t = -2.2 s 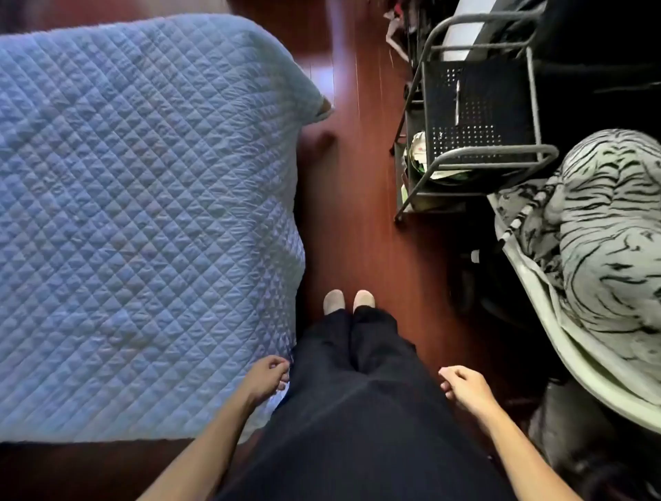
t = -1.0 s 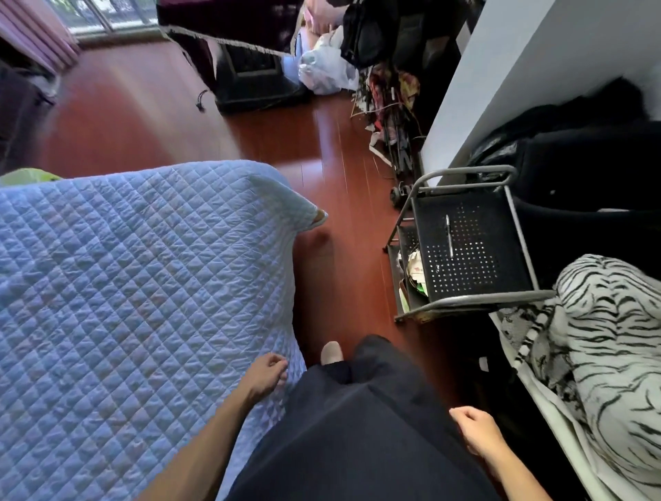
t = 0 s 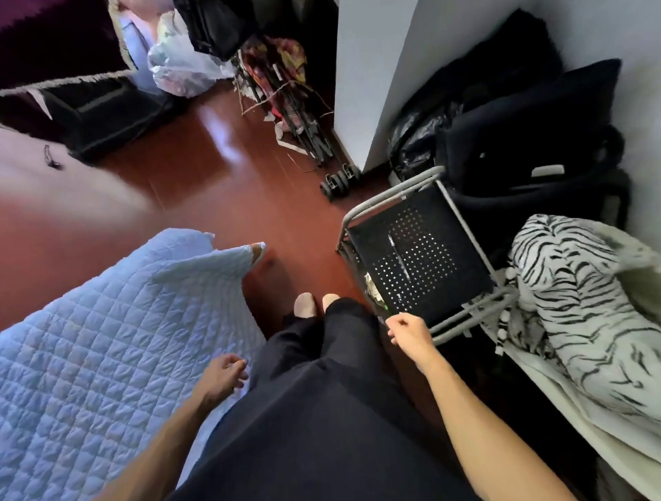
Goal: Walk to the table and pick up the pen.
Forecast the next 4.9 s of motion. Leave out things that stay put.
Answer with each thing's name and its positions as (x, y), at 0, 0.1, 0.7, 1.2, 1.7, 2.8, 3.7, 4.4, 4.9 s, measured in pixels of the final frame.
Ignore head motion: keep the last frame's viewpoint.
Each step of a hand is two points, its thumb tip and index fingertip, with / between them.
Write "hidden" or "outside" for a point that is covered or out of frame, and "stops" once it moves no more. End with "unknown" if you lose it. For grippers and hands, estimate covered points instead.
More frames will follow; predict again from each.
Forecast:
clear pen barrel with black grip: (401, 261) (401, 261) (403, 260) (406, 261) (388, 291) (281, 216) (156, 52) outside outside
clear pen cap with clip: (393, 241) (393, 241) (394, 241) (398, 243) (374, 260) (267, 189) (137, 38) outside outside
left hand: (240, 366)/(245, 373) (248, 346)/(252, 352) (291, 310)/(293, 316) (292, 325)/(296, 329) (264, 355)/(272, 356) (169, 355)/(167, 359) (96, 202)/(92, 194) outside outside
right hand: (391, 326)/(386, 330) (395, 316)/(390, 319) (399, 261)/(407, 260) (404, 263)/(407, 264) (382, 294)/(383, 293) (274, 215)/(270, 209) (145, 46)/(137, 41) outside outside

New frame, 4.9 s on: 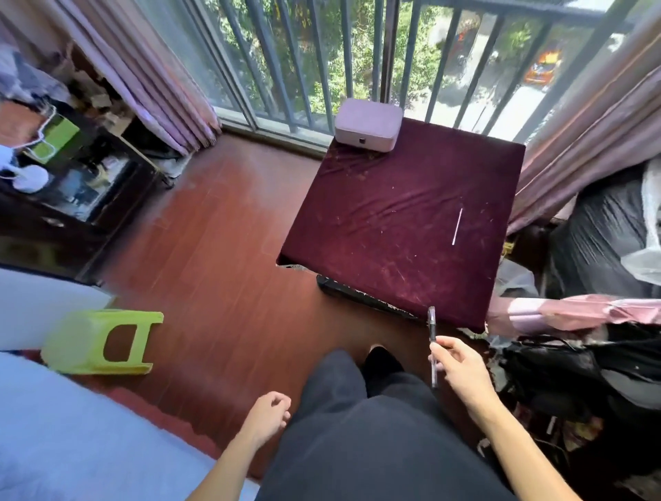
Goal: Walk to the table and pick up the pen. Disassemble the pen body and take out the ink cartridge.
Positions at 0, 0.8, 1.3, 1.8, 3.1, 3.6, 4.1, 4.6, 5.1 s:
clear pen barrel with black grip: (433, 352) (406, 267) (388, 230) (368, 241) (371, 237) (372, 238) (373, 238) (372, 236) (367, 238)
clear pen cap with clip: (432, 316) (417, 237) (393, 203) (374, 221) (378, 226) (379, 228) (378, 228) (389, 209) (390, 197)
left hand: (283, 408)/(289, 413) (310, 244)/(312, 249) (391, 214)/(392, 222) (371, 230)/(377, 239) (373, 231)/(378, 239) (374, 231)/(380, 239) (374, 230)/(381, 238) (371, 232)/(376, 236) (369, 232)/(373, 232)
right hand: (433, 348)/(430, 345) (407, 266)/(405, 263) (387, 232)/(388, 228) (383, 243)/(385, 240) (379, 230)/(375, 233) (380, 231)/(377, 232) (380, 232)/(377, 233) (391, 209)/(388, 212) (394, 195)/(392, 195)

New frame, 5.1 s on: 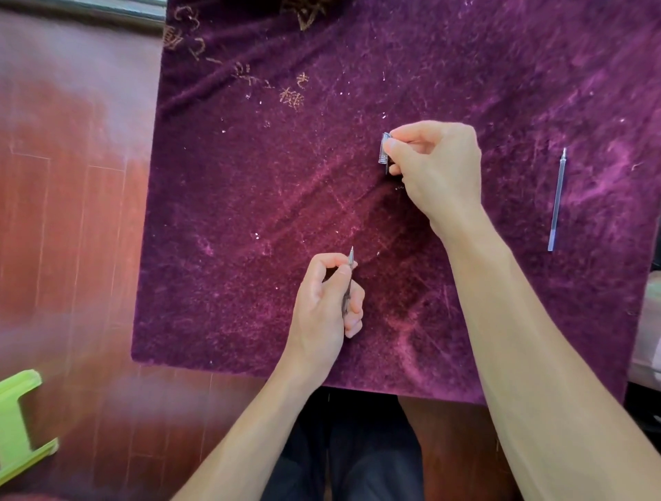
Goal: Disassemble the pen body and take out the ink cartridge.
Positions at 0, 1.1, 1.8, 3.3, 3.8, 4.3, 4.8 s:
clear pen barrel with black grip: (346, 292) (375, 308) (383, 302) (384, 286) (386, 289) (386, 286) (378, 264)
small metal pen tip cone: (351, 255) (395, 272) (407, 271) (406, 258) (407, 260) (417, 246) (416, 197)
thin ink cartridge: hidden hidden hidden hidden hidden (407, 257) (396, 234)
left hand: (348, 270)/(358, 270) (380, 283)/(385, 288) (392, 285)/(393, 299) (386, 273)/(388, 288) (391, 274)/(396, 289) (391, 273)/(396, 286) (380, 254)/(385, 266)
right hand: (391, 141)/(387, 139) (398, 279)/(390, 282) (406, 265)/(402, 274) (405, 251)/(397, 255) (407, 258)/(400, 260) (419, 245)/(409, 245) (426, 173)/(426, 165)

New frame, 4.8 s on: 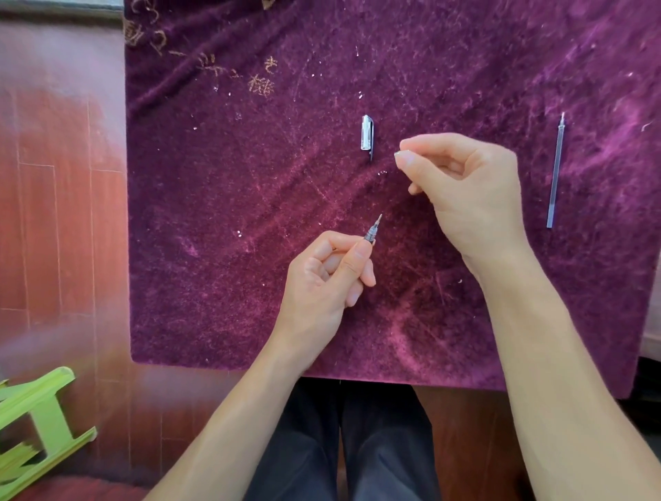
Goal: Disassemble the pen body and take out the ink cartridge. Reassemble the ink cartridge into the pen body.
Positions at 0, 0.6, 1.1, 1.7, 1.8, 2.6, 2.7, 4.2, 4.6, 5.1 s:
clear pen barrel with black grip: (360, 255) (352, 235) (354, 232) (367, 261) (367, 267) (364, 292) (364, 293) (363, 259) (368, 253) (369, 260)
small metal pen tip cone: (395, 182) (395, 128) stops
thin ink cartridge: (377, 222) (361, 193) (365, 191) (384, 234) (386, 244) (383, 305) (381, 315) (564, 235) (640, 203) (632, 199)
left hand: (360, 245)/(368, 256) (352, 226)/(360, 237) (354, 222)/(362, 232) (367, 249)/(374, 259) (368, 257)/(373, 266) (364, 283)/(371, 295) (365, 284)/(370, 294) (365, 250)/(373, 261) (374, 244)/(382, 251) (376, 249)/(380, 255)
right hand: (405, 155)/(405, 146) (398, 127)/(393, 120) (395, 134)/(392, 119) (407, 226)/(404, 216) (405, 237)/(397, 231) (390, 258)/(383, 257) (394, 249)/(389, 253) (533, 144)/(525, 151) (600, 123)/(592, 123) (590, 122)/(588, 123)

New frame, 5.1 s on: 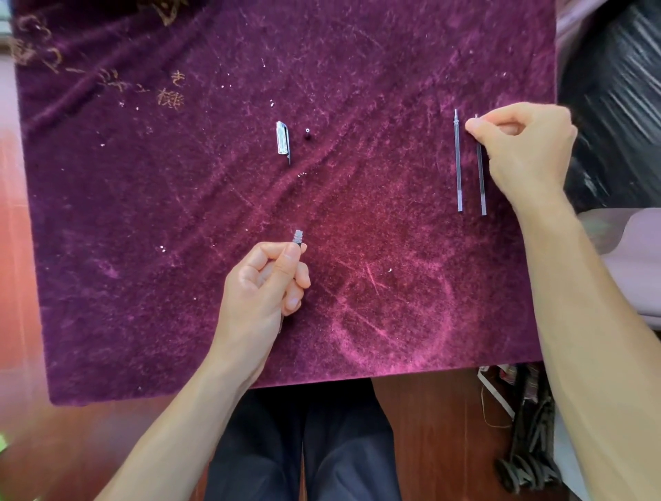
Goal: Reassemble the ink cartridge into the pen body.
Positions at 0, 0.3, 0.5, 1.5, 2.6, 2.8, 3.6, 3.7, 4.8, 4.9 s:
clear pen barrel with black grip: (291, 258) (290, 256) (291, 256) (276, 260) (288, 266) (292, 268) (292, 274) (292, 274) (272, 261) (271, 259)
thin ink cartridge: (458, 161) (458, 161) (458, 161) (342, 184) (334, 188) (330, 189) (307, 241) (304, 246) (280, 226) (279, 225)
left hand: (295, 245)/(304, 252) (293, 245)/(303, 250) (294, 245)/(303, 252) (280, 251)/(290, 260) (291, 258)/(299, 267) (297, 259)/(303, 268) (296, 264)/(304, 269) (295, 263)/(303, 268) (273, 253)/(284, 254) (271, 251)/(284, 253)
right hand: (474, 115)/(475, 117) (463, 110)/(463, 116) (454, 116)/(459, 119) (370, 139)/(361, 153) (362, 150)/(355, 165) (353, 147)/(352, 149) (324, 214)/(317, 217) (319, 221)/(314, 225) (325, 186)/(321, 182) (326, 161)/(322, 157)

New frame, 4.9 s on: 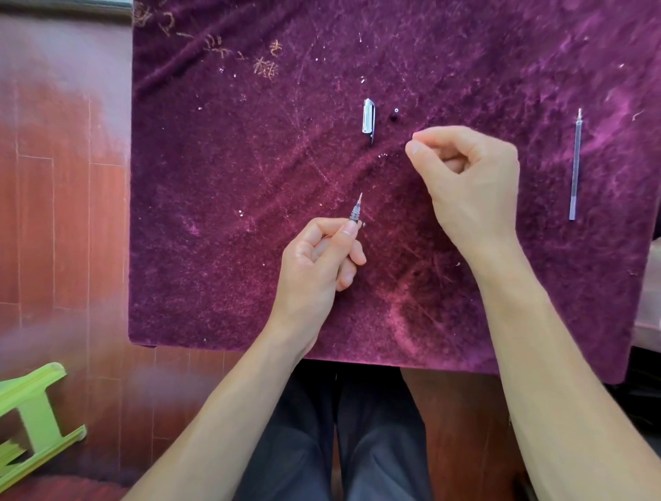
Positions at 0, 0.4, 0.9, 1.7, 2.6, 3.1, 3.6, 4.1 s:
clear pen barrel with black grip: (347, 236) (339, 226) (337, 227) (343, 242) (338, 253) (344, 268) (351, 263) (358, 262)
small metal pen tip cone: (396, 113) (396, 113) (394, 112) (368, 191) (352, 217) (360, 215) (369, 206) (373, 204)
thin ink cartridge: (358, 202) (349, 193) (346, 194) (358, 207) hidden hidden hidden hidden
left hand: (349, 227)/(359, 231) (341, 217)/(350, 223) (338, 219)/(348, 226) (342, 235)/(353, 234) (340, 242)/(352, 242) (345, 241)/(362, 243) (353, 234)/(374, 236) (356, 231)/(380, 237)
right hand: (416, 142)/(412, 138) (399, 116)/(399, 103) (396, 113)/(393, 107) (380, 190)/(370, 193) (361, 219)/(348, 220) (368, 219)/(350, 214) (369, 215)/(359, 210) (374, 207)/(359, 202)

